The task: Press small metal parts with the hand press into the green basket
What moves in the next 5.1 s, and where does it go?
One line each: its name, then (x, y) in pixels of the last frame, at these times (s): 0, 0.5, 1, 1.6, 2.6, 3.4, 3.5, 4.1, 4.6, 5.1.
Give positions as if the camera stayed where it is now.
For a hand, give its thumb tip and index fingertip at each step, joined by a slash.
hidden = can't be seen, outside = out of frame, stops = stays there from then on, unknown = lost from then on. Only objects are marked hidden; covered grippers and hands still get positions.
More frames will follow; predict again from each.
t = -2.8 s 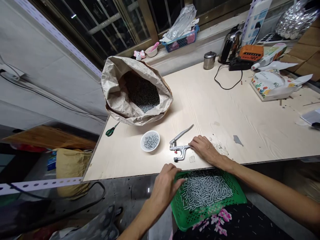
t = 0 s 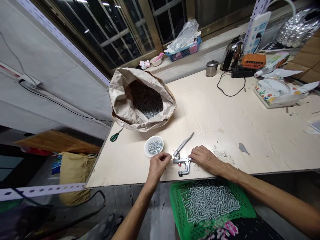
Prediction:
silver hand press pliers: (182, 159) (184, 161) (185, 163) (185, 163) (195, 156) (184, 161) (185, 160) (187, 159) (191, 149) (190, 150)
small metal pin: (171, 157) (179, 169) (181, 171) (181, 171) hidden hidden hidden hidden (184, 167) hidden
left hand: (170, 155)/(170, 158) (180, 167)/(179, 170) (181, 172)/(179, 177) (183, 171)/(178, 177) (197, 159)/(195, 157) (182, 166)/(181, 170) (183, 167)/(182, 170) (180, 167)/(184, 165) (181, 168)/(184, 163) (183, 177)/(184, 170)
right hand: (191, 159)/(191, 160) (194, 159)/(192, 161) (193, 160)/(195, 163) (199, 165)/(187, 145) (201, 155)/(202, 156) (199, 159)/(197, 159) (199, 157)/(199, 159) (200, 151)/(198, 154) (205, 143)/(202, 145) (206, 144)/(203, 147)

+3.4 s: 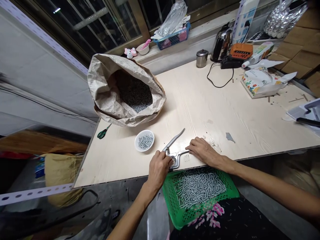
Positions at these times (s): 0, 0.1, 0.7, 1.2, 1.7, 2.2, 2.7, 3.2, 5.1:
silver hand press pliers: (174, 153) (175, 152) (177, 151) (181, 141) (181, 142) (178, 154) stops
small metal pin: hidden hidden hidden hidden hidden hidden hidden (170, 157) (177, 161)
left hand: (173, 159)/(171, 162) (174, 159)/(173, 162) (170, 160)/(174, 157) (171, 160)/(174, 155) (173, 169)/(174, 162) (142, 139)/(141, 141) (138, 139)/(140, 137) (172, 157)/(171, 158) (179, 161)/(175, 167)
right hand: (189, 151)/(188, 151) (189, 149)/(189, 150) (190, 143)/(188, 145) (195, 135)/(192, 136) (195, 136)/(192, 138) (192, 146)/(189, 148) (190, 147)/(189, 146) (188, 147)/(189, 150) (182, 133)/(184, 134)

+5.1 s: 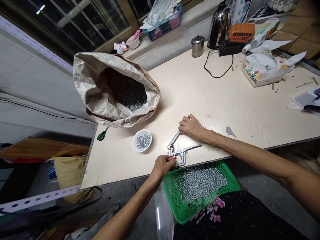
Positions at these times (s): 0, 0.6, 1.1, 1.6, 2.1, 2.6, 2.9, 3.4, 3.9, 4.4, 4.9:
silver hand press pliers: (178, 151) (178, 151) (179, 155) (179, 153) (180, 151) (180, 151) (188, 147) (191, 143) (177, 152) stops
right hand: (179, 130)/(182, 131) (185, 149)/(186, 147) (191, 153)/(188, 155) (190, 148)/(189, 151) (194, 154)/(182, 131) (192, 150)/(182, 137) (197, 152)/(188, 137) (192, 142)/(195, 143) (192, 152)/(187, 145) (190, 149)/(190, 149) (190, 149)/(189, 149)

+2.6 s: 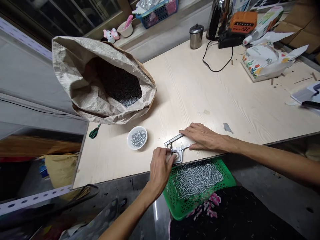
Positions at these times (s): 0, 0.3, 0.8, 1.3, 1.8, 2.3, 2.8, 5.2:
silver hand press pliers: (177, 149) (184, 145) (188, 140) (174, 150) (175, 149) (174, 149) (173, 148) (175, 150)
small metal pin: hidden hidden hidden hidden hidden hidden (153, 148) (171, 158)
left hand: (176, 154)/(173, 150) (189, 148)/(187, 132) (191, 140)/(188, 143) (167, 152)/(164, 158) (167, 170)/(167, 169) (135, 140)/(137, 141) (150, 149)/(153, 146) (173, 157)/(171, 163)
right hand: (189, 148)/(179, 134) (194, 149)/(186, 134) (189, 139)/(192, 140) (189, 149)/(184, 142) (187, 147)/(186, 146) (187, 146)/(186, 146) (188, 145)/(187, 147) (180, 123)/(180, 127)

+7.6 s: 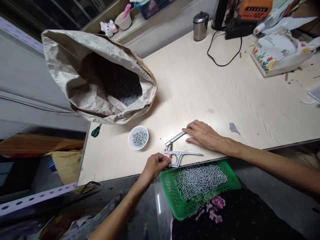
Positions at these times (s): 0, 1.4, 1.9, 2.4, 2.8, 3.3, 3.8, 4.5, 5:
silver hand press pliers: (177, 153) (187, 141) (170, 148) (174, 135) (178, 140) (173, 145) stops
small metal pin: (170, 160) hidden hidden (173, 153) hidden hidden hidden hidden hidden
small metal pin: hidden hidden hidden hidden hidden hidden hidden (147, 143) (158, 149)
left hand: (171, 161)/(169, 163) (187, 143)/(186, 143) (155, 151)/(157, 149) (168, 157)/(171, 154) (183, 184)/(185, 181) (204, 162)/(195, 143) (136, 135)/(136, 137) (143, 142)/(147, 145) (155, 144)/(157, 146)
right hand: (187, 140)/(185, 132) (189, 141)/(191, 141) (186, 146)/(180, 141) (187, 134)/(185, 135) (189, 139)/(188, 140) (180, 124)/(181, 126) (186, 142)/(184, 142) (186, 143)/(185, 143) (181, 143)/(176, 138)

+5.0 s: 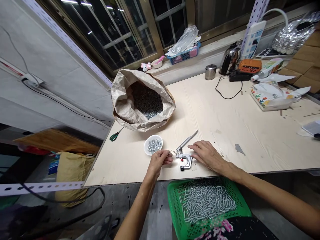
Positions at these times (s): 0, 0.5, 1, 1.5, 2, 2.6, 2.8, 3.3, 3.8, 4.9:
silver hand press pliers: (186, 155) (187, 156) (187, 158) (186, 158) (187, 161) (188, 160) (187, 160) (194, 156) (196, 153) (190, 154)
small metal pin: (171, 155) (180, 161) (182, 165) (183, 166) (184, 169) (184, 169) (185, 170) hidden hidden (191, 181)
left hand: (170, 150)/(170, 154) (180, 160)/(181, 164) (181, 164)/(184, 167) (185, 165)/(183, 171) (187, 169)/(180, 176) (187, 169)/(181, 176) (187, 168)/(181, 176) (198, 162)/(195, 148) (198, 155)/(197, 152) (182, 170)/(182, 170)
right hand: (193, 154)/(188, 149) (198, 155)/(197, 157) (200, 157)/(196, 158) (199, 157)/(198, 160) (200, 165)/(194, 147) (203, 163)/(189, 142) (202, 163)/(190, 143) (202, 162)/(196, 150) (201, 153)/(200, 151) (202, 153)/(200, 154)

